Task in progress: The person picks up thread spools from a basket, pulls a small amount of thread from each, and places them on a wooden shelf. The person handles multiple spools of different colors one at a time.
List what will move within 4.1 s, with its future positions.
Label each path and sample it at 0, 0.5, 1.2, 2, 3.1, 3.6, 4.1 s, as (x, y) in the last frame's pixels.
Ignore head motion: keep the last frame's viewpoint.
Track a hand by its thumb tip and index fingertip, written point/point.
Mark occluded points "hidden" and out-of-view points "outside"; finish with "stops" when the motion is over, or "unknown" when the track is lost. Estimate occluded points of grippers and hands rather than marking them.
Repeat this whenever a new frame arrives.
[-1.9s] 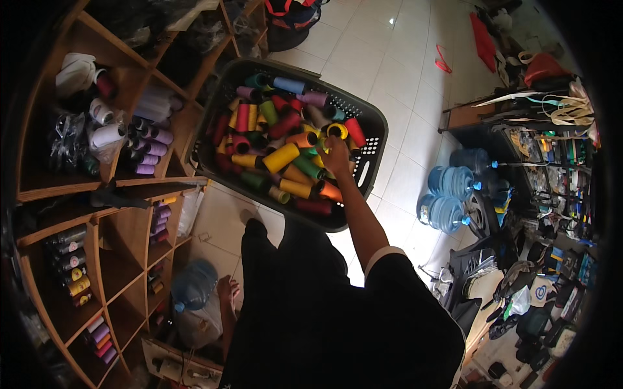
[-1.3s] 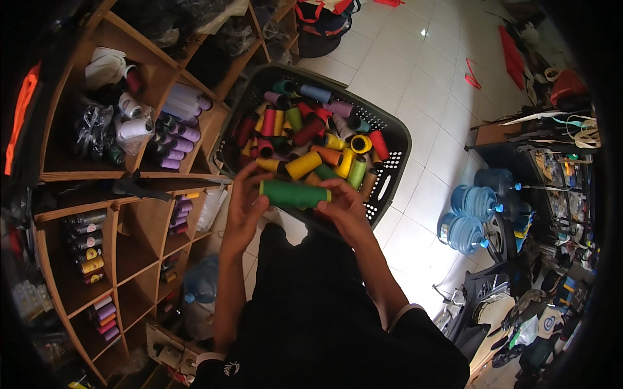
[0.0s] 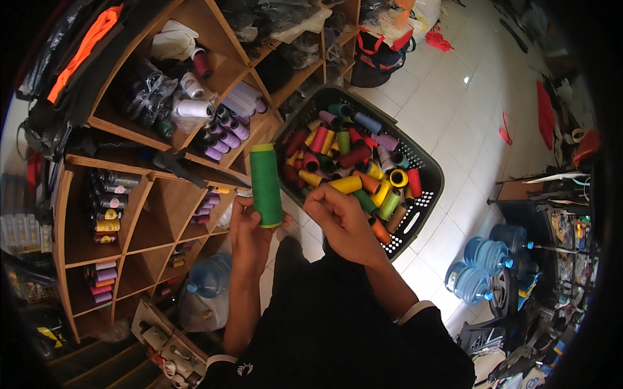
green thread spool: (266, 186) (256, 183) (257, 182) (247, 172) (215, 204) (154, 293) (158, 357)
left hand: (256, 212)/(260, 201) (260, 210)/(241, 201) (233, 208)/(243, 196) (267, 205)/(241, 198) (208, 238)/(207, 218) (167, 306)/(171, 295) (174, 358)/(166, 353)
right hand: (310, 208)/(310, 211) (310, 240)/(306, 247) (305, 215)/(301, 221) (255, 188)/(262, 185) (237, 227)/(235, 207) (180, 295)/(171, 280) (175, 354)/(164, 346)

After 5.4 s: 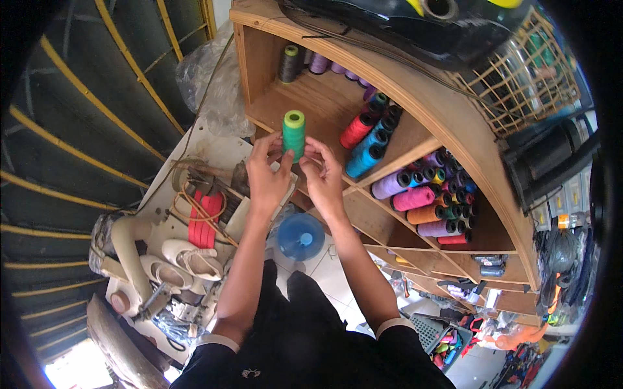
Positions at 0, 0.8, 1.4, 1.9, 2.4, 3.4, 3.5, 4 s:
green thread spool: (293, 135) (312, 64) (315, 62) (312, 63) (304, 69) hidden hidden hidden
left hand: (292, 153)/(283, 135) (312, 94)/(303, 68) (319, 90)/(308, 67) (319, 96)/(307, 70) (288, 98)/(287, 87) (330, 301)/(329, 299) (333, 308)/(331, 306) (356, 302)/(351, 298)
right hand: (303, 161)/(306, 140) (321, 75)/(321, 70) (320, 76)/(325, 69) (316, 75)/(320, 69) (314, 111)/(321, 104) (311, 354)/(311, 356) (307, 359)/(305, 362) (326, 364)/(330, 367)

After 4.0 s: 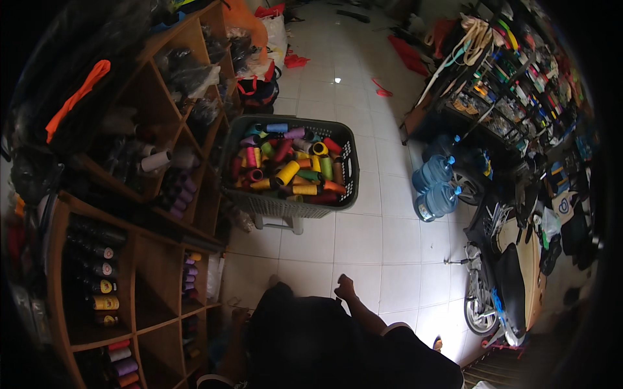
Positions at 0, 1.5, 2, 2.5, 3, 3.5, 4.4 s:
red thread spool: (283, 150) (283, 150) (283, 150) (277, 144) (265, 140) (239, 142) (223, 142)
left hand: (247, 308)/(247, 310) (275, 303)/(277, 306) (283, 308)/(284, 310) (275, 303)/(277, 306) (234, 204)/(234, 206) (229, 136)/(233, 141) (236, 159)/(228, 150)
right hand: (336, 288)/(338, 283) (293, 161)/(304, 151) (286, 159)/(290, 152) (278, 153)/(284, 144) (285, 153)/(286, 142) (265, 171)/(265, 152) (253, 149)/(240, 165)

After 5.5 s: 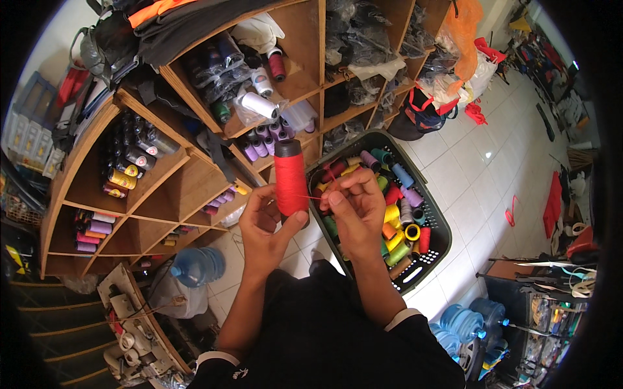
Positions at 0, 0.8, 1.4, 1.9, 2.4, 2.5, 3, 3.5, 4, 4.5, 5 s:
red thread spool: (291, 181) (285, 177) (309, 213) (296, 198) (291, 182) (290, 181) (285, 175) (301, 177) (286, 169) (291, 170) (298, 169)
left hand: (306, 213)/(283, 186) (266, 197)/(286, 183) (272, 225)/(287, 196) (298, 226)/(275, 211) (288, 215)/(268, 225) (290, 214)/(269, 227) (293, 212)/(270, 229) (297, 222)/(280, 191) (296, 217)/(271, 195) (300, 218)/(273, 195) (304, 213)/(281, 195)
right hand: (331, 199)/(341, 186) (326, 209)/(341, 199) (307, 214)/(308, 196) (309, 213)/(304, 207) (295, 211)/(295, 194) (295, 210)/(295, 198) (296, 204)/(301, 197) (315, 197)/(318, 168) (302, 204)/(301, 175) (307, 198)/(303, 174) (298, 198)/(313, 156)

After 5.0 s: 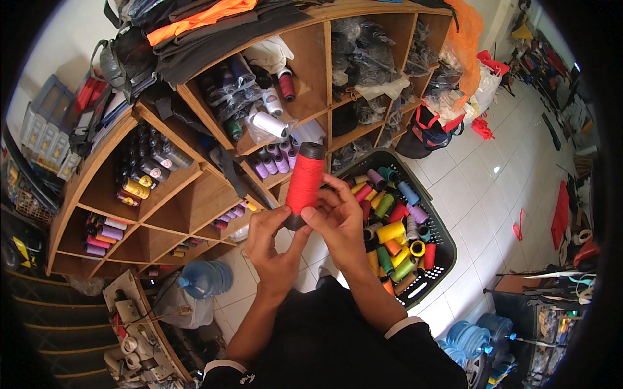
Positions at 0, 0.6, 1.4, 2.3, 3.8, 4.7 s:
red thread spool: (304, 186) (305, 188) (306, 192) (307, 194) (141, 316) (98, 296)
left hand: (309, 226)/(288, 209) (308, 227)/(287, 214) (307, 230)/(290, 215) (290, 232)/(290, 211) (148, 322)/(139, 317) (101, 299)/(97, 299)
right hand: (303, 213)/(318, 174) (303, 212)/(316, 175) (302, 215)/(316, 177) (307, 220)/(315, 185) (149, 319)/(141, 310) (104, 297)/(98, 291)

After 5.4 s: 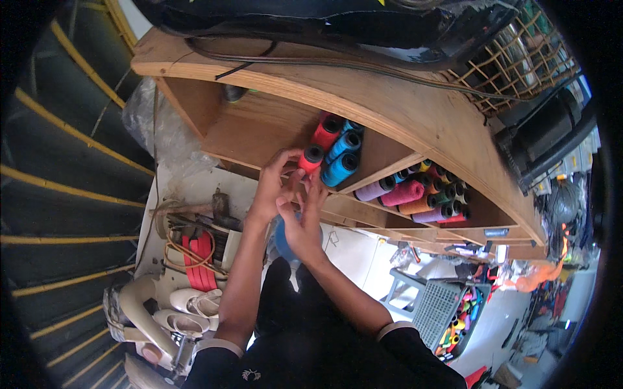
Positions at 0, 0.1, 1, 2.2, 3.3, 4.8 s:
red thread spool: (310, 160) (315, 156) (255, 95) (288, 58) hidden hidden
left hand: (300, 171)/(304, 153) (304, 168)/(308, 150) (254, 107)/(247, 96) (301, 84)/(290, 68) (301, 219)/(290, 238) (394, 287)/(390, 285)
right hand: (279, 201)/(319, 168) (279, 197)/(322, 167) (242, 115)/(263, 96) (294, 68)/(293, 61) (300, 279)/(300, 260) (438, 334)/(437, 336)

